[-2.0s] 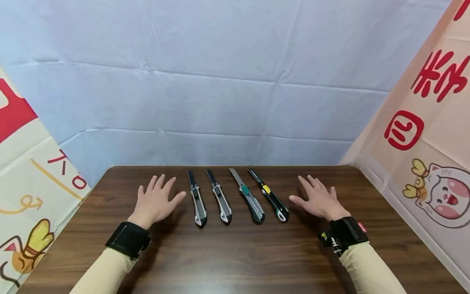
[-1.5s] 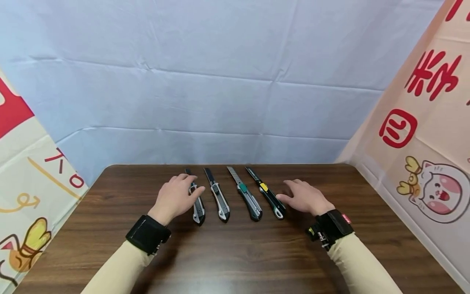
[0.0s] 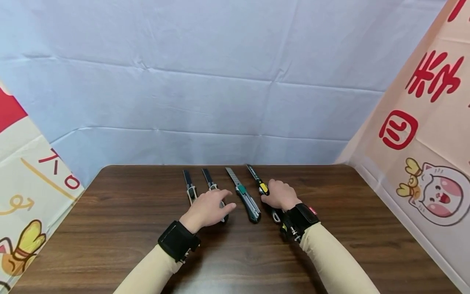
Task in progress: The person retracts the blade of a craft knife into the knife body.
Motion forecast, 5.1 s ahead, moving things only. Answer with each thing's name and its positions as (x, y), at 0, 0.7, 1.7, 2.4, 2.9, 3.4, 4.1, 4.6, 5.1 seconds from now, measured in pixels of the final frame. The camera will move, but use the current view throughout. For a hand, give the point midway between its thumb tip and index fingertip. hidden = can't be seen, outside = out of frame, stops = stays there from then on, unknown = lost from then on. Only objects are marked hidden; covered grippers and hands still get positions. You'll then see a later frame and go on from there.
black craft knife with yellow slider: (268, 198) (259, 196) (250, 198) (248, 200) (249, 200) (247, 201) (247, 195) stops
left hand: (239, 200) (260, 210) (255, 215) (254, 215) (254, 218) (253, 215) (253, 208) stops
right hand: (272, 194) (263, 191) (250, 180) (248, 181) stops

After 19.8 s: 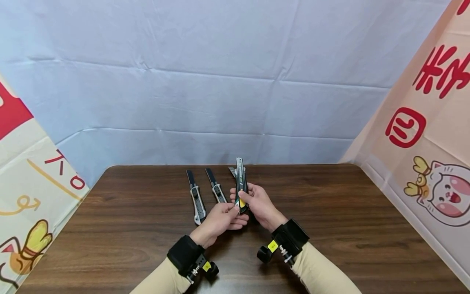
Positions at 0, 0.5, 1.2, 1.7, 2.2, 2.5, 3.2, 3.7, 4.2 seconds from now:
black craft knife with yellow slider: (242, 187) (241, 187) (240, 186) (249, 185) (266, 184) (276, 186) (291, 188) (297, 190) (304, 195)
left hand: (247, 209) (247, 209) (246, 208) (255, 205) (270, 204) (277, 201) (291, 200) (292, 204) (291, 209)
right hand: (242, 189) (242, 190) (241, 190) (253, 187) (269, 186) (280, 187) (294, 191) (302, 193) (310, 197)

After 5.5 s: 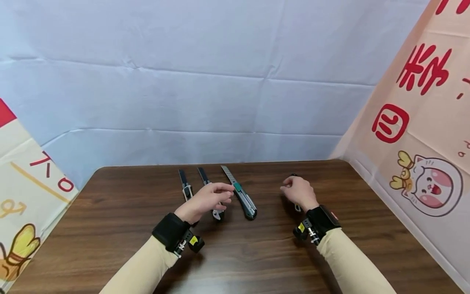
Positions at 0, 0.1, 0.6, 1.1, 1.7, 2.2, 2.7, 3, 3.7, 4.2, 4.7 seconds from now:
left hand: (237, 191) (234, 191) (226, 192) (229, 193) (236, 202) (247, 208) stops
right hand: (288, 185) (279, 186) (247, 188) (243, 195) (242, 188) (243, 185) (244, 184) (243, 179) stops

